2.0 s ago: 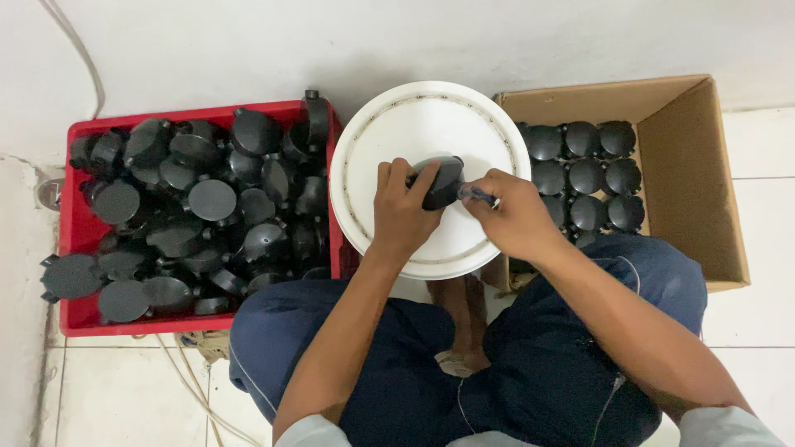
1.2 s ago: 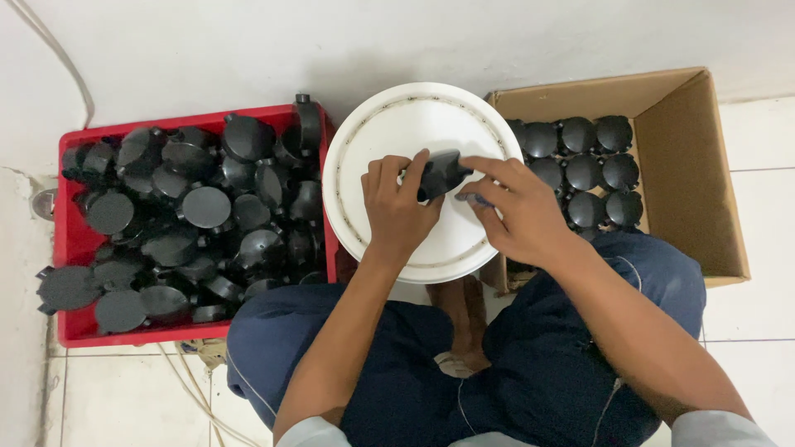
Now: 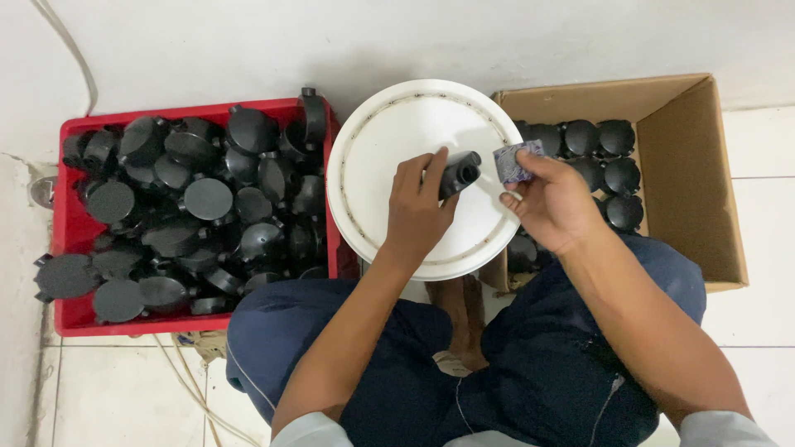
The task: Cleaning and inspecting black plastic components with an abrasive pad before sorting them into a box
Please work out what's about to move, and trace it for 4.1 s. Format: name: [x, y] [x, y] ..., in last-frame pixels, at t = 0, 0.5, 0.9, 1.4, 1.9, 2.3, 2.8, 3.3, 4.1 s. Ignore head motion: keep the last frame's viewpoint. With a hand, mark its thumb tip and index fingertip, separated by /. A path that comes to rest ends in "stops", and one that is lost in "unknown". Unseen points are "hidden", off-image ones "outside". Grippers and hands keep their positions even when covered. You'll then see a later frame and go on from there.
purple patterned abrasive pad: [517, 161] [502, 174] [461, 166] [452, 152] [452, 155] [462, 180] [449, 194] [440, 187] [469, 168]
left hand: [451, 179]/[446, 151] [450, 177]/[419, 151] [463, 220]/[428, 150] [457, 219]/[426, 153] [454, 219]/[416, 148] [452, 219]/[410, 142] [451, 217]/[409, 141] [449, 212]/[408, 141] [454, 219]/[412, 140]
right hand: [522, 155]/[520, 159] [499, 178]/[494, 164] [476, 173]/[460, 167] [465, 180]/[450, 158] [466, 182]/[451, 162] [477, 207]/[461, 188] [468, 217]/[447, 203] [458, 219]/[435, 203] [488, 198]/[469, 175]

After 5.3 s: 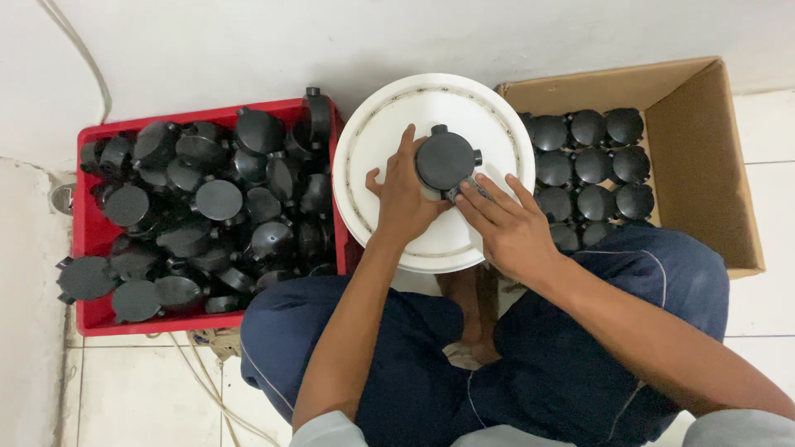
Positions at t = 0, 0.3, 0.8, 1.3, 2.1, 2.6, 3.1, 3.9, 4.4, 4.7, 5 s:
black round plastic component: [445, 161] [436, 152] [436, 139] [621, 145] [577, 153] [559, 130] [560, 121] [553, 127] stops
left hand: [450, 201]/[409, 128] [446, 193]/[411, 129] [461, 169]/[415, 118] [589, 161]/[604, 137] [568, 182]/[570, 178] [574, 160]/[562, 154] [574, 155]/[571, 142] [608, 151]/[589, 146] [515, 178]/[479, 136] [321, 211]/[269, 177] [286, 159]/[245, 134]
right hand: [484, 219]/[459, 200] [467, 230]/[452, 205] [486, 205]/[480, 178] [637, 183]/[663, 122] [594, 151]/[603, 145] [577, 130]/[578, 123] [568, 133]/[577, 121] [646, 125]/[647, 109] [609, 134]/[606, 106] [421, 168]/[413, 141] [322, 139]/[312, 114]

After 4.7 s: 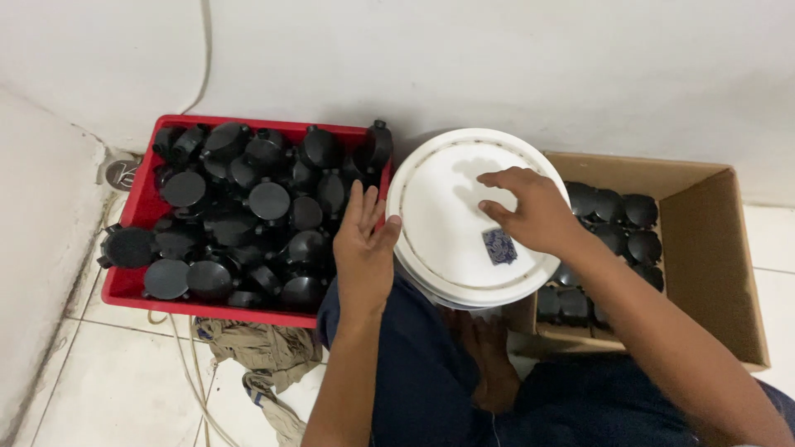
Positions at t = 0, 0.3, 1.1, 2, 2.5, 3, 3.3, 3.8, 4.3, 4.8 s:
purple patterned abrasive pad: [499, 246] [499, 246] [499, 246] [499, 246] [498, 242] [519, 219] [497, 228] [487, 218] [489, 221] [502, 222]
black round plastic component: [378, 147] [378, 147] [375, 138] [455, 182] [463, 198] [475, 216] [467, 217] [474, 222] [474, 226] [482, 227]
left hand: [399, 221]/[356, 185] [364, 174]/[330, 147] [382, 158]/[359, 129] [455, 207]/[440, 153] [460, 221]/[447, 173] [474, 251]/[459, 188] [470, 233]/[452, 186] [479, 252]/[467, 193] [485, 255]/[461, 193] [493, 260]/[468, 200]
right hand: [486, 204]/[483, 179] [398, 164]/[394, 142] [374, 134]/[370, 117] [454, 214]/[455, 164] [496, 249]/[514, 233] [516, 217]/[523, 203] [503, 225]/[506, 218] [501, 227]/[489, 211] [499, 228]/[488, 215] [513, 236]/[505, 215]

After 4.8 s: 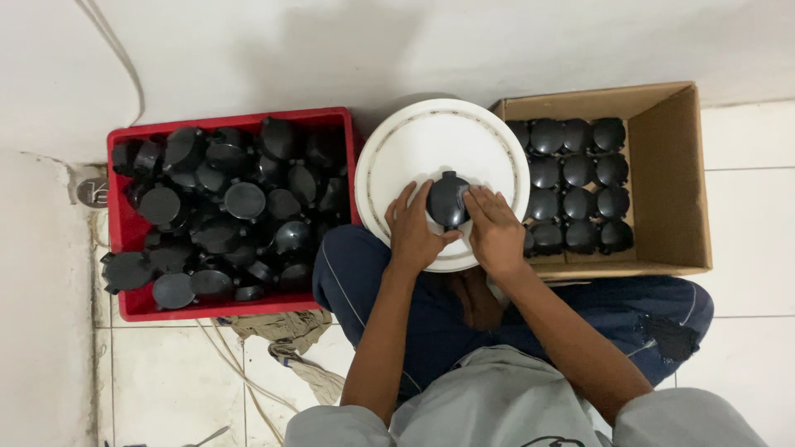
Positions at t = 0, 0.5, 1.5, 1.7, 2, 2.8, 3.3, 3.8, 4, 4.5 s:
purple patterned abrasive pad: [466, 195] [467, 199] [444, 213] [465, 200] [448, 184] [449, 193] [462, 180] [467, 188] [446, 175] [443, 197]
left hand: [460, 235]/[430, 182] [459, 234]/[423, 178] [450, 231]/[413, 174] [454, 233]/[416, 174] [458, 235]/[418, 175] [457, 235]/[428, 180] [461, 232]/[423, 176] [462, 232]/[420, 176] [459, 231]/[418, 175] [456, 232]/[413, 173]
right hand: [474, 211]/[464, 194] [479, 215]/[466, 197] [457, 228]/[440, 220] [474, 219]/[460, 205] [459, 210]/[441, 196] [458, 212]/[444, 198] [472, 195]/[459, 184] [478, 206]/[464, 192] [450, 199]/[435, 189] [451, 213]/[438, 202]

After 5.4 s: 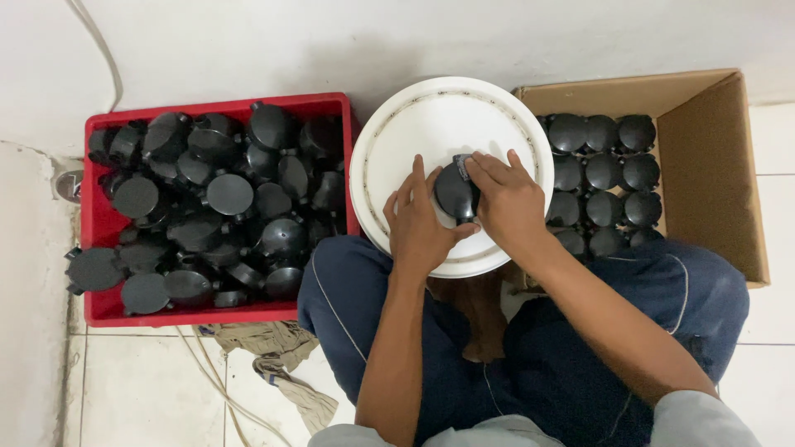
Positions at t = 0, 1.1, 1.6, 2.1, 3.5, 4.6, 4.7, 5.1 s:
purple patterned abrasive pad: [463, 165] [465, 203] [448, 192] [456, 167] [496, 209] [510, 188] [504, 181] [500, 201]
black round plastic component: [460, 189] [466, 188] [463, 189] [460, 190] [478, 198] stops
left hand: [474, 230]/[417, 157] [472, 225]/[420, 157] [472, 227]/[416, 160] [475, 229]/[418, 158] [471, 221]/[470, 180] [473, 219]/[464, 181] [472, 219]/[465, 180] [470, 215]/[456, 179]
right hand: [482, 179]/[468, 164] [478, 225]/[459, 213] [460, 207]/[442, 196] [465, 184]/[450, 175] [489, 203]/[504, 201] [501, 180]/[528, 192] [490, 177]/[519, 184] [488, 195]/[515, 205]

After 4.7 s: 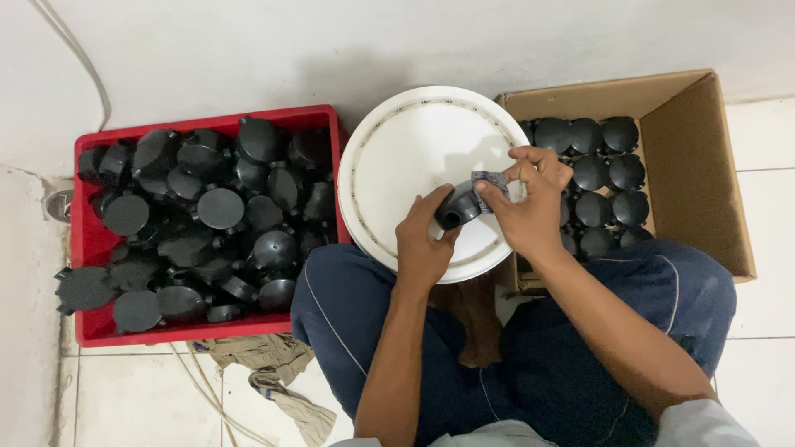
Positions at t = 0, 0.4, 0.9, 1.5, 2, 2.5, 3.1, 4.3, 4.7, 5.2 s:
purple patterned abrasive pad: [489, 186] [486, 206] [486, 198] [499, 212] [490, 208] [509, 193] [503, 201] [479, 224] [494, 211] [541, 191]
left hand: [461, 225]/[451, 187] [458, 221]/[443, 186] [458, 221]/[445, 184] [475, 223]/[468, 189] [473, 220]/[460, 189] [473, 220]/[459, 188] [473, 227]/[464, 187] [477, 232]/[455, 179] [487, 227]/[462, 178] [474, 223]/[465, 180]
right hand: [476, 183]/[504, 189] [475, 201]/[502, 209] [475, 192]/[504, 203] [488, 207]/[515, 211] [478, 206]/[502, 208] [495, 189]/[523, 195] [495, 206]/[492, 196] [480, 234]/[474, 228] [506, 218]/[489, 212] [538, 188]/[533, 176]

